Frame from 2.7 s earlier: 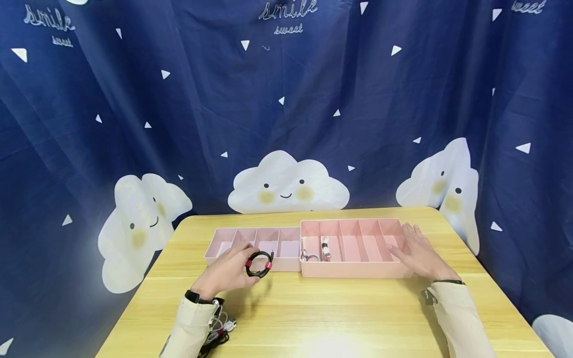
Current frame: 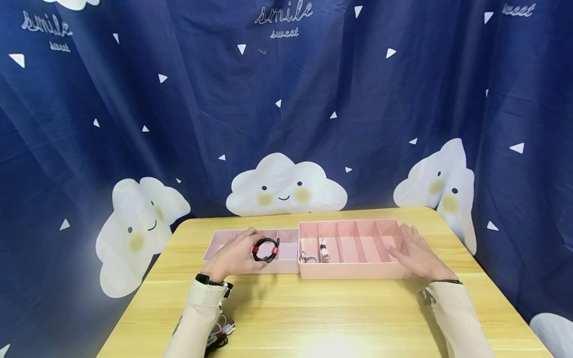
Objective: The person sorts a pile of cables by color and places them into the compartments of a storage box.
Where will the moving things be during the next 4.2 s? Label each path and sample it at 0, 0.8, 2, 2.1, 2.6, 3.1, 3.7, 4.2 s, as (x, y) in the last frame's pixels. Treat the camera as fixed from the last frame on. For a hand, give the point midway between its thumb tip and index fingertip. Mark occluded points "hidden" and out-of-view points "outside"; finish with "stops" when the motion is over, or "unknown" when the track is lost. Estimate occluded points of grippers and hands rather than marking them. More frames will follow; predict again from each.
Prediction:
coiled black cable with red ties: (264, 250) (269, 246) (277, 241) (278, 241) (280, 240) (281, 239) stops
left hand: (265, 253) (270, 249) (276, 245) (276, 245) (278, 243) (280, 243) stops

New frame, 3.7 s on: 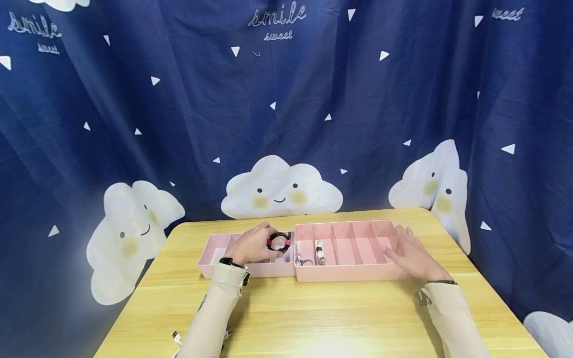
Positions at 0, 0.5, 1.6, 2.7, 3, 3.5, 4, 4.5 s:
coiled black cable with red ties: (278, 243) (280, 243) (282, 246) (283, 250) stops
left hand: (278, 246) (279, 247) (281, 251) (283, 249) (282, 247) (275, 255) (260, 263) (236, 273)

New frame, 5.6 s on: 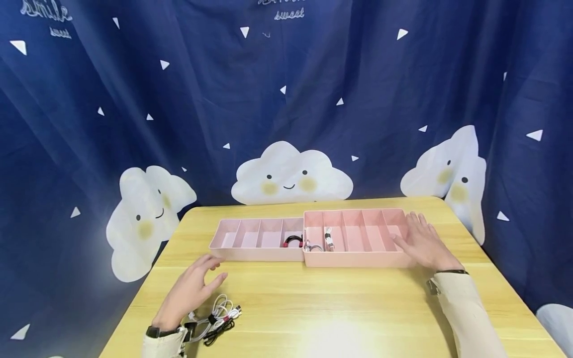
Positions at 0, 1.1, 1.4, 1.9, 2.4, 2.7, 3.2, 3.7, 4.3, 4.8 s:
looped white cable: (209, 318) (209, 318) (209, 318) (209, 318) (215, 308) (215, 309) (215, 308) stops
left hand: (224, 269) (219, 288) (217, 297) (212, 310) (214, 313) (214, 315) (213, 320) stops

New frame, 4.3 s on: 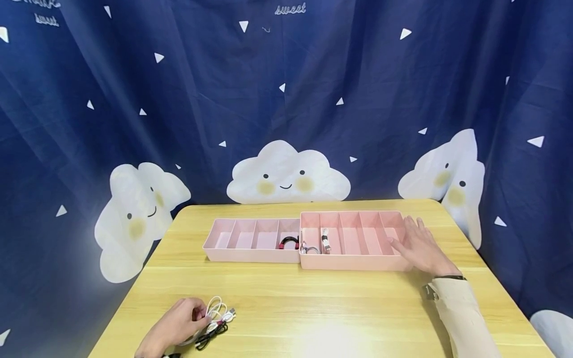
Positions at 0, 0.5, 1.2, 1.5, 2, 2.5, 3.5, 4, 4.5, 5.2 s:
looped white cable: (208, 318) (206, 317) (209, 314) (209, 313) (212, 311) (216, 307) (222, 304) (226, 302) (232, 298) (239, 291)
left hand: (205, 323) (203, 323) (206, 321) (207, 319) (209, 317) (212, 314) (219, 310) (223, 307) (229, 304) (236, 295)

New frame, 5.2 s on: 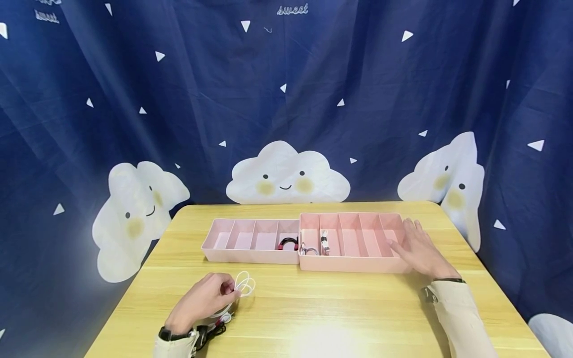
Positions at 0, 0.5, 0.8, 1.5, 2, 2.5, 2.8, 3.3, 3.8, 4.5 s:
looped white cable: (238, 291) (245, 285) (248, 283) (256, 275) (260, 270) (266, 265) (270, 262) (275, 257) (282, 252) (290, 244)
left hand: (235, 296) (241, 292) (244, 289) (250, 283) (255, 277) (260, 272) (263, 269) (267, 264) (274, 259) (282, 253)

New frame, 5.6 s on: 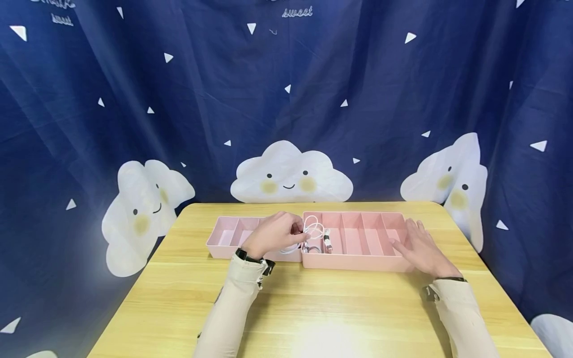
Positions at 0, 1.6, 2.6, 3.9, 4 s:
looped white cable: (309, 233) (336, 226) (349, 225) stops
left hand: (303, 239) (332, 233) (342, 232) (348, 234) (348, 234)

